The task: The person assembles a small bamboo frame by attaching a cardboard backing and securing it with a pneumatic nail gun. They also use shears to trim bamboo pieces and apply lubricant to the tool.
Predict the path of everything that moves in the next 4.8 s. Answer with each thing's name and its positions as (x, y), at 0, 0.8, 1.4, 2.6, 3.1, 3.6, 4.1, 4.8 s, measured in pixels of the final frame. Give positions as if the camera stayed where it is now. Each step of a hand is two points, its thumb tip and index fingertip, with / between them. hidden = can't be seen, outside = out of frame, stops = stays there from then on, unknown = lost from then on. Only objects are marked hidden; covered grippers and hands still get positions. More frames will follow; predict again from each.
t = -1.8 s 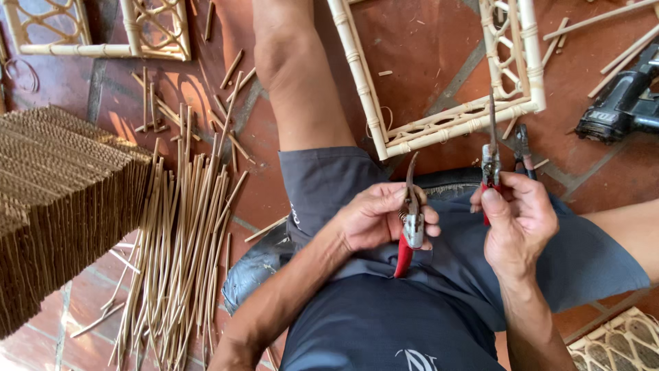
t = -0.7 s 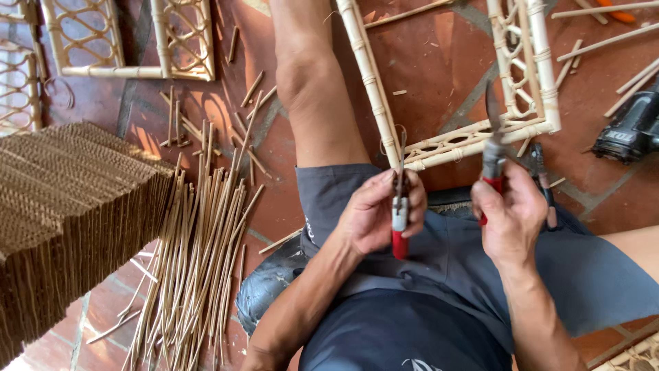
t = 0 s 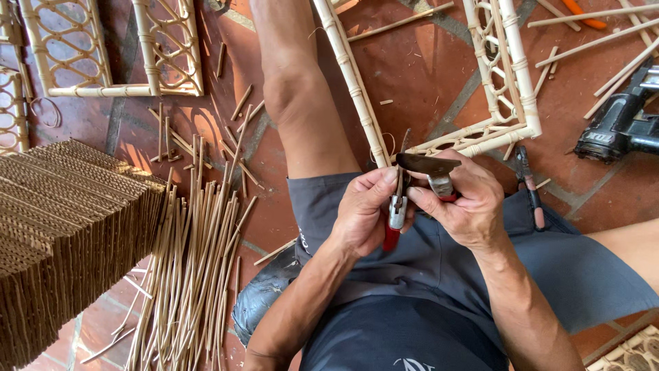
red-handled shears half with hooked jaw and spring: (397, 204) (439, 185) (376, 189) (358, 179) (392, 187) (410, 199) (415, 207) (393, 205)
red-handled shears half with broad cutting blade: (441, 182) (477, 170) (434, 52) (422, 39) (468, 160) (476, 186) (451, 190) (418, 191)
small metal pivot fastener: hidden hidden (417, 81) (406, 71) stops
left hand: (389, 173)/(404, 184) (439, 171)/(440, 172) (362, 166)/(397, 142) (342, 160)/(353, 147) (388, 181)/(398, 160) (412, 198)/(422, 166) (420, 202)/(432, 177) (395, 184)/(401, 182)
right hand: (413, 186)/(418, 166) (454, 184)/(458, 167) (420, 87)/(422, 79) (424, 52)/(435, 65) (474, 174)/(462, 179) (485, 208)/(474, 185) (462, 206)/(470, 182) (430, 208)/(434, 186)

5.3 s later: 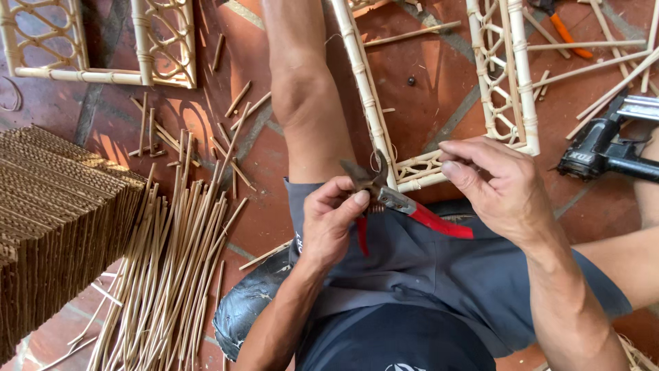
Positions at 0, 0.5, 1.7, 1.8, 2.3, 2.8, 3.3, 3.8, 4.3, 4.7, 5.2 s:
red-handled shears half with hooked jaw and spring: (364, 211) (384, 266) (419, 254) (416, 254) (402, 233) (417, 225) (453, 252) (453, 277) (456, 269) (452, 272) (453, 278)
red-handled shears half with broad cutting blade: (397, 201) (374, 243) (381, 254) (378, 251) (362, 239) (373, 229) (408, 249) (421, 262) (418, 261) (414, 250) (428, 244)
small metal pivot fastener: (411, 80) (411, 80) (411, 80) (411, 80) (408, 85) (469, 156) (472, 194) (475, 234) (478, 275) (446, 260) (451, 263)
left hand: (364, 194)/(367, 188) (369, 211)/(386, 212) (376, 221)/(389, 226) (374, 220)/(388, 226) (354, 207)/(366, 209) (364, 198)/(379, 196) (406, 219)/(416, 218) (428, 241)/(433, 238) (423, 232)/(432, 236) (424, 234)/(429, 235) (426, 242)/(433, 242)
right hand: (449, 166)/(448, 144) (416, 201)/(389, 173) (396, 236)/(382, 172) (410, 175)/(401, 144) (404, 83)/(404, 78) (474, 150)/(476, 149) (479, 278)/(484, 268) (454, 275)/(466, 266) (479, 271)/(486, 262) (447, 259)/(455, 256) (451, 263)/(458, 256)

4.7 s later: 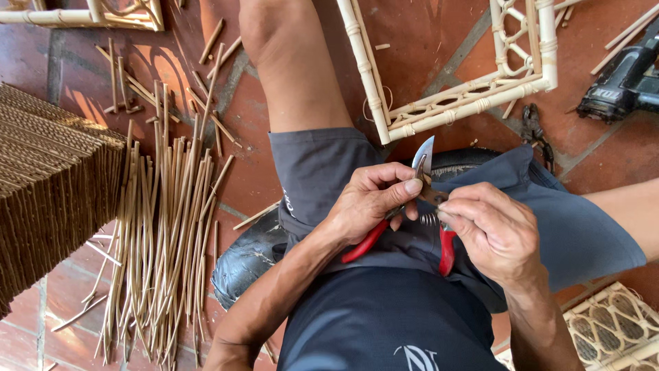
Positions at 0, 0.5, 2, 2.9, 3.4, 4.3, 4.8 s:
red-handled shears half with hooked jaw and spring: (446, 225) (448, 231) (440, 216) (455, 243) (466, 276) (458, 258) (462, 229)
red-handled shears half with broad cutting blade: (407, 203) (421, 196) (422, 188) (415, 198) (431, 206) (431, 251) (440, 227)
left hand: (417, 184)/(423, 186) (419, 193)/(428, 194) (420, 191)/(424, 194) (427, 236)/(436, 222) (425, 235)/(431, 194) (438, 271)/(452, 246) (451, 249)/(455, 232)
right hand: (441, 211)/(450, 207) (446, 215)/(454, 207) (438, 201)/(449, 198) (449, 248)/(485, 238) (461, 285)/(503, 267) (457, 269)/(481, 253) (460, 235)/(479, 219)

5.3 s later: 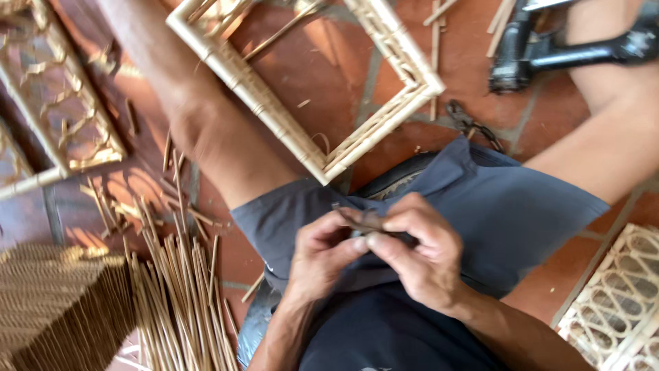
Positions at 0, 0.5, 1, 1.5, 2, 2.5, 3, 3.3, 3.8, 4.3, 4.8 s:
red-handled shears half with hooked jaw and spring: (376, 229) (370, 204) (368, 216) (356, 217) (355, 225) (351, 227) (367, 221) (367, 221) (369, 217) stops
red-handled shears half with broad cutting blade: (360, 225) (380, 199) (381, 200) (381, 207) (384, 222) (379, 223) (388, 226) (391, 229) (398, 224) stops
small metal pivot fastener: hidden hidden hidden hidden hidden hidden (377, 212) (371, 213) (417, 217) (414, 232) (426, 224)
left hand: (367, 242)/(366, 223) (371, 215)/(362, 214) (389, 221)/(378, 191) (363, 199)/(371, 188) (355, 210)/(363, 204) (351, 214)/(359, 208) (372, 215)/(380, 208) (376, 217)/(383, 208) (375, 213)/(383, 206) stops
right hand: (373, 238)/(386, 232) (377, 214)/(394, 208) (397, 217)/(390, 203) (389, 213)/(392, 183) (396, 212)/(392, 200) (400, 127)/(403, 119) (387, 218)/(382, 208) (381, 217)/(374, 209) (421, 224)/(410, 215) (425, 246)/(417, 219) (445, 235)/(430, 211)

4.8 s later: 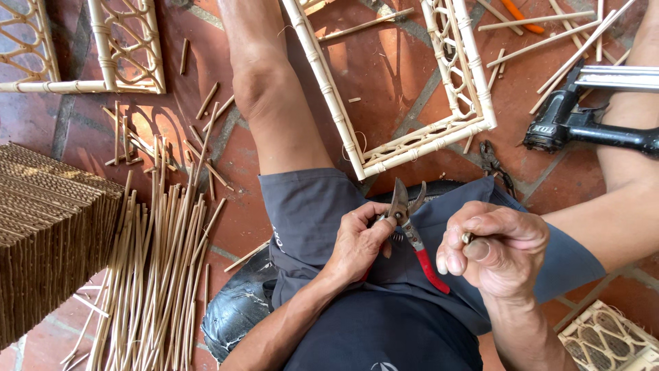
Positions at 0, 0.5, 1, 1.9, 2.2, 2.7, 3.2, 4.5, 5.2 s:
red-handled shears half with hooked jaw and spring: (387, 218) (389, 219) (390, 218) (392, 224) (393, 224) (398, 228) (400, 234) stops
red-handled shears half with broad cutting blade: (412, 235) (413, 235) (413, 234) (411, 224) stops
small metal pivot fastener: (467, 238) (470, 242) hidden hidden (403, 222) (404, 220) (412, 226) stops
right hand: (482, 253)/(477, 227) (482, 251)/(479, 231) (422, 242)/(430, 227) (410, 229)/(410, 217) (409, 228)/(410, 218) (407, 224)/(410, 217) (407, 227)/(419, 224) (413, 231)/(419, 228) (405, 229)/(415, 222)

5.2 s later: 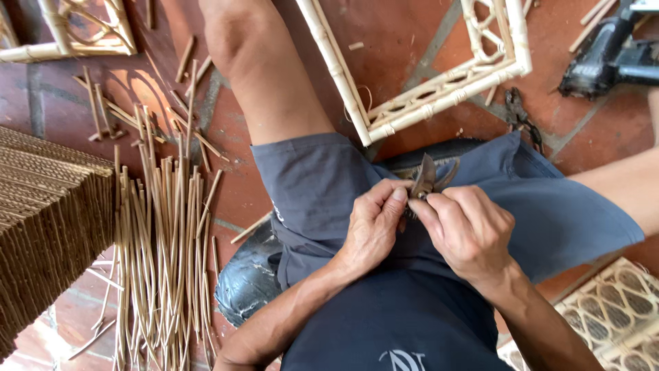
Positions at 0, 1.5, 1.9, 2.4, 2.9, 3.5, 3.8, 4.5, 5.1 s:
red-handled shears half with hooked jaw and spring: (411, 204) (400, 197) (378, 188) (354, 175) (355, 163) (385, 166) (384, 159) (417, 171) (425, 181)
red-handled shears half with broad cutting blade: (423, 189) (413, 173) (412, 187) (389, 168) (386, 156) (396, 165) (396, 160) (426, 169) (435, 185)
small metal pivot fastener: (423, 195) (406, 183) (390, 167) (362, 148) (366, 139) hidden hidden hidden hidden
dark metal pliers: (520, 116) (520, 116) (513, 108) (560, 142) (440, 239) (445, 174) (438, 174) (446, 220) (448, 241)
left hand: (404, 189)/(418, 186) (394, 186)/(411, 180) (368, 169)/(390, 160) (342, 151)/(365, 140) (347, 144)/(365, 134) (381, 166)/(385, 144) (382, 159)/(386, 139) (408, 178)/(413, 154) (414, 189)/(424, 170)
right hand: (417, 198)/(429, 191) (409, 183)/(429, 195) (497, 123)/(532, 105) (582, 121)/(547, 120) (439, 264)/(436, 243) (454, 198)/(479, 153) (460, 188)/(473, 147) (438, 249)/(444, 240) (458, 271)/(425, 247)

